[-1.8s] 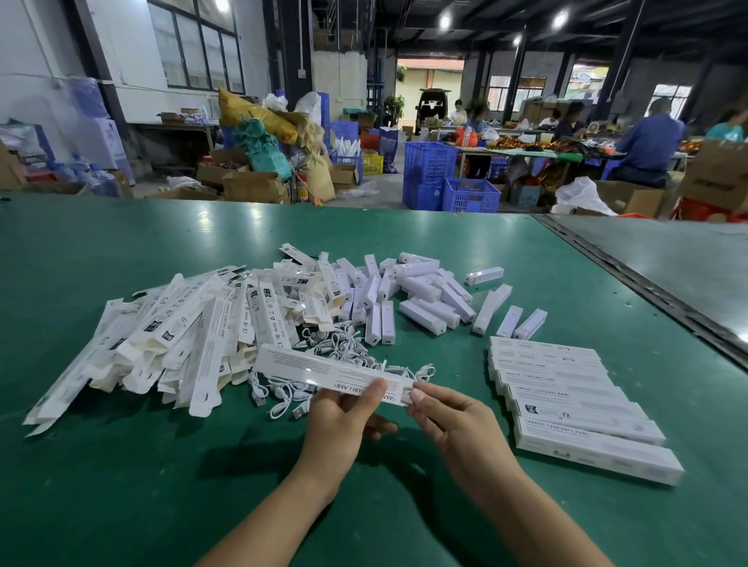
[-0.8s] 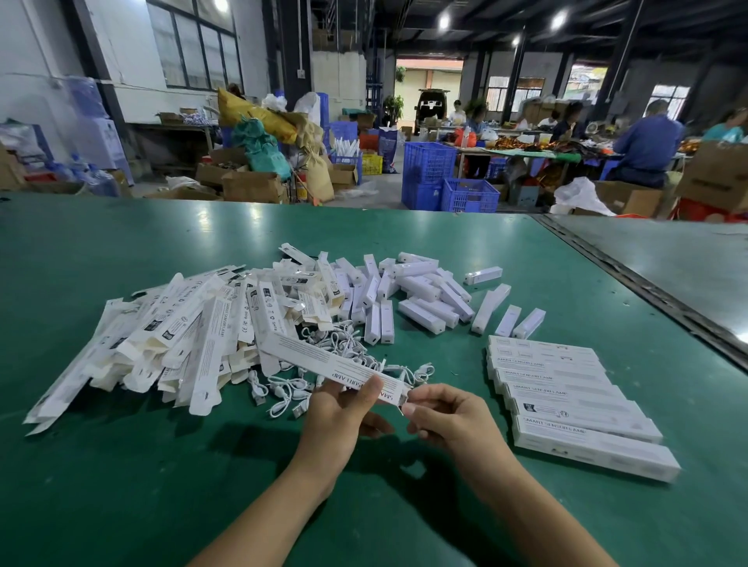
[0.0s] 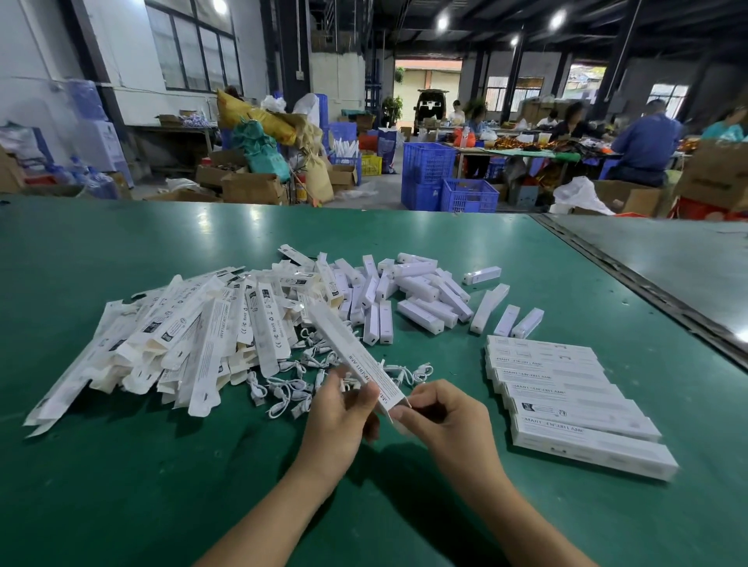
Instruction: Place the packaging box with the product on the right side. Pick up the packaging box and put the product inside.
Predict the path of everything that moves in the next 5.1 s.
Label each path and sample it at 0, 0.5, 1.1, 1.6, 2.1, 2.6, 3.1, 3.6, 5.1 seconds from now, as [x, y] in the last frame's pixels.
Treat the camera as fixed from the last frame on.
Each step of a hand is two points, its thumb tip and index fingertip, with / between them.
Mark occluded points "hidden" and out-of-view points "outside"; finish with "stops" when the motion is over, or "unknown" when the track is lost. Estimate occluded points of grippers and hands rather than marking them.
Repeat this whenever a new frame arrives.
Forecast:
long white packaging box: [354, 353] [383, 354] [379, 349] [388, 356] [386, 359] [396, 362] [410, 357] [429, 381] [569, 462]
left hand: [382, 389]/[371, 368] [403, 397]/[396, 352] [386, 383]/[392, 353] [382, 384]/[398, 364] [386, 391]/[399, 362] [401, 396]/[405, 366] [385, 383]/[401, 377] [388, 401]/[402, 402] [398, 401]/[410, 397]
right hand: [390, 417]/[409, 417] [393, 405]/[412, 410] [405, 424]/[391, 399] [394, 409]/[390, 391] [406, 398]/[404, 385] [402, 401]/[401, 392] [392, 387]/[419, 361] [415, 382]/[415, 383] [496, 473]/[507, 434]

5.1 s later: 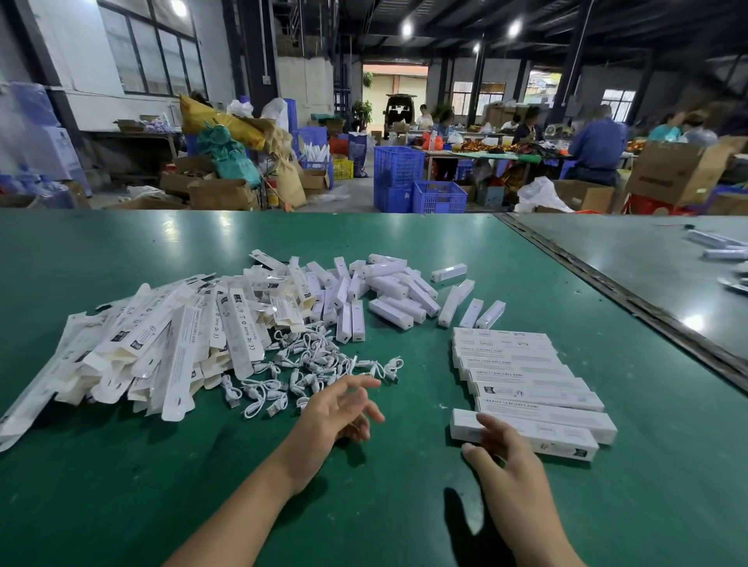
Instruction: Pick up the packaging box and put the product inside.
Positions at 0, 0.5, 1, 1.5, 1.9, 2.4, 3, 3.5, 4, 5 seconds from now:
long white packaging box: [524, 435] [524, 435] [540, 416] [524, 395] [519, 386] [520, 385] [535, 381] stops
long white packaging box: [245, 323] [245, 323] [245, 323] [245, 323] [245, 323] [245, 323] [245, 323] [245, 316] [242, 304] [350, 318]
row of closed white boxes: [520, 376] [521, 377] [517, 363] [496, 346] [493, 340] stops
left hand: [368, 391]/[381, 388] [371, 391]/[382, 389] [371, 394]/[383, 394] [374, 392]/[382, 393] [372, 390]/[382, 393] [368, 392]/[380, 393] [367, 391]/[377, 395] [270, 340]/[233, 315] [244, 333]/[212, 296] [370, 362]/[380, 356]
right hand: [461, 452]/[471, 416] [476, 395]/[498, 359] [498, 384]/[504, 359] [489, 370]/[489, 351] [486, 362]/[483, 354] [471, 367]/[485, 352] [475, 382]/[479, 356] [466, 380]/[476, 357] [466, 381]/[477, 361] [357, 399]/[362, 376]

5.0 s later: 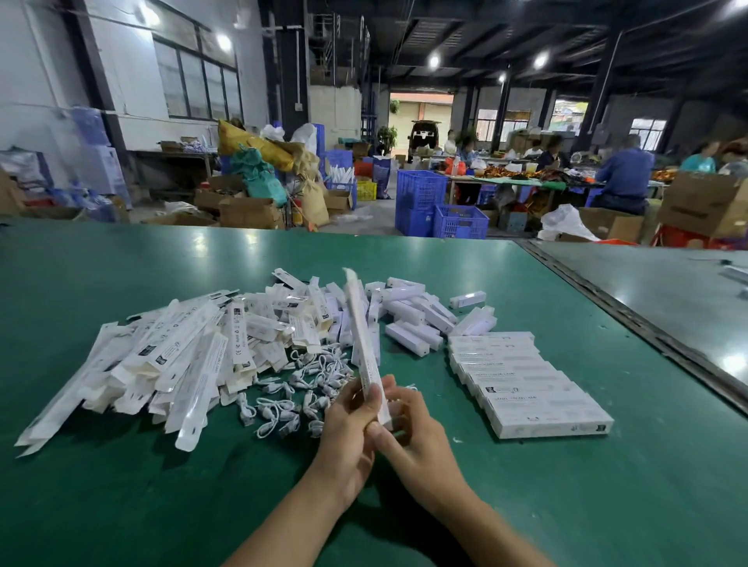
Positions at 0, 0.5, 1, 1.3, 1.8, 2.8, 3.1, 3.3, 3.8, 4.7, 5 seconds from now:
long white packaging box: [365, 345] [344, 387] [357, 406] [357, 408] [369, 394] [386, 367] [385, 365] [382, 369] [379, 364] [381, 367] [395, 376]
left hand: [383, 390]/[393, 383] [345, 361]/[351, 343] [347, 369]/[366, 358] [328, 364]/[358, 369] [376, 390]/[379, 375] [406, 416]/[402, 380] [408, 420]/[402, 381] [409, 418]/[404, 385] [393, 399]/[400, 377] [391, 404]/[406, 386] [390, 412]/[409, 396]
right hand: [368, 428]/[374, 404] [392, 435]/[385, 425] [383, 438]/[378, 445] [385, 434]/[375, 447] [407, 415]/[390, 416] [417, 423]/[422, 417] [409, 423]/[418, 428] [416, 433]/[416, 436] [401, 426]/[397, 416] [410, 424]/[406, 414] [402, 428]/[406, 411]

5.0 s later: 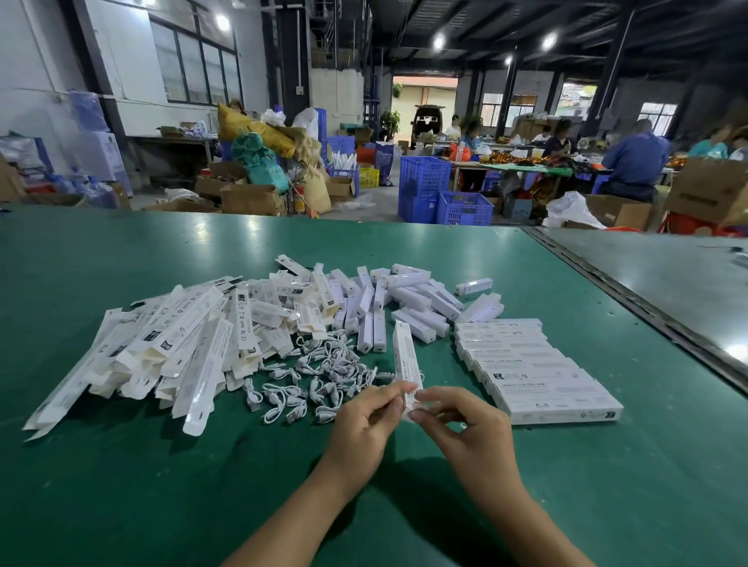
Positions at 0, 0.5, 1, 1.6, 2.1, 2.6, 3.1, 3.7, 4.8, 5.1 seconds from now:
long white packaging box: [407, 362] [419, 363] [418, 398] [382, 391] [329, 360] [329, 357] [320, 361] [316, 364] [313, 359] [324, 361]
white stick-shaped product: [414, 325] [414, 325] [414, 325] [414, 325] [414, 325] [405, 324] [418, 356] [427, 353] [409, 362] [403, 365]
left hand: [399, 398]/[418, 383] [428, 410]/[432, 395] [381, 384]/[388, 394] [413, 420]/[416, 395] [351, 364]/[354, 364] [347, 357]/[348, 354] [341, 357]/[346, 346] [338, 360]/[337, 351] [340, 358]/[340, 357] [355, 363]/[356, 361]
right hand: [411, 415]/[415, 398] [414, 415]/[417, 401] [449, 418]/[444, 373] [407, 423]/[404, 383] [436, 364]/[426, 356] [414, 348]/[414, 339] [430, 363]/[434, 363] [467, 364]/[460, 361] [444, 369]/[435, 366] [433, 368]/[436, 366]

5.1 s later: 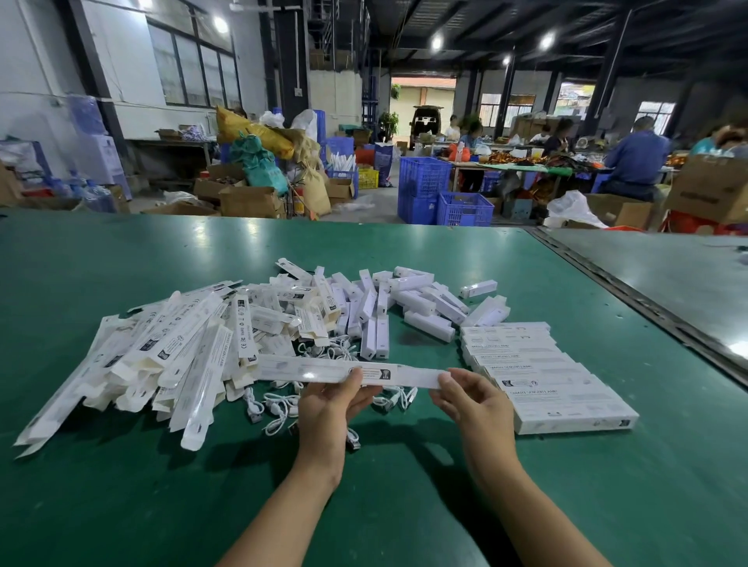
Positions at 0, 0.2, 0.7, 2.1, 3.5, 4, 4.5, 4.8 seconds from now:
long white packaging box: [327, 371] [333, 373] [350, 377] [317, 373] [336, 376] [348, 377] [344, 372] [355, 378]
coiled white USB cable: [407, 396] [407, 396] hidden [422, 403] [420, 391] [416, 395] hidden hidden
left hand: [359, 373]/[360, 370] [361, 375]/[362, 368] [380, 383]/[382, 379] [344, 372]/[343, 371] [361, 378]/[362, 373] [378, 385]/[377, 379] [371, 377]/[376, 377] [376, 381]/[384, 386]
right hand: [440, 377]/[443, 374] [428, 383]/[430, 375] [444, 369]/[410, 357] [424, 401]/[410, 382] [418, 399]/[435, 367] [412, 403]/[434, 367] [413, 406]/[424, 371] [412, 405]/[410, 388]

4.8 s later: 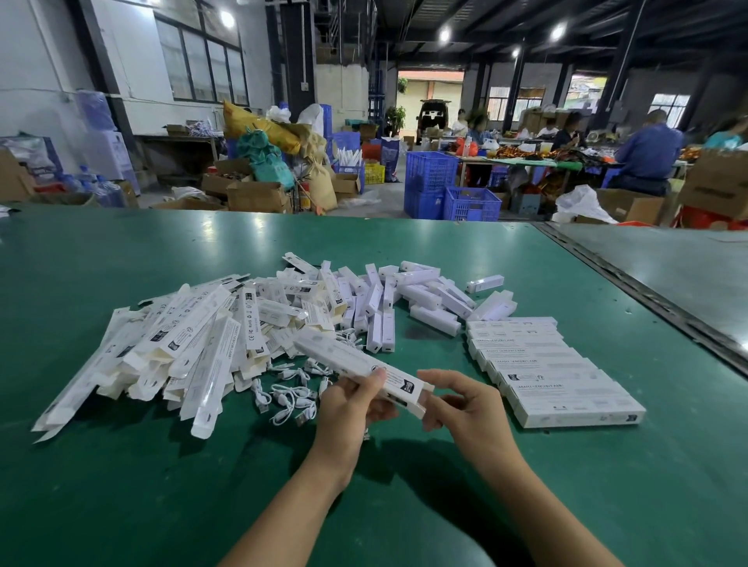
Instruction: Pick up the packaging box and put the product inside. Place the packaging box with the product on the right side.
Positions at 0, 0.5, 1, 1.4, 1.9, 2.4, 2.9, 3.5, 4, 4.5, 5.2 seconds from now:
long white packaging box: [361, 369] [381, 355] [392, 357] [385, 361] [388, 371] [392, 370] [390, 370] [397, 369] [428, 348] [456, 344] [586, 435]
left hand: [382, 373]/[390, 377] [391, 377]/[388, 343] [417, 398]/[410, 351] [402, 390]/[404, 362] [391, 379]/[396, 366] [394, 386]/[406, 367] [393, 387]/[406, 366] [410, 394]/[416, 375] [403, 394]/[420, 367] [396, 395]/[412, 353] [391, 403]/[391, 363]
right hand: [418, 397]/[415, 380] [409, 396]/[425, 400] [414, 393]/[433, 397] [422, 411]/[411, 398] [397, 425]/[398, 399] [408, 395]/[412, 378] [415, 391]/[410, 386] [409, 395]/[418, 384] [417, 380]/[406, 395] [418, 375]/[401, 381] [489, 389]/[471, 402]

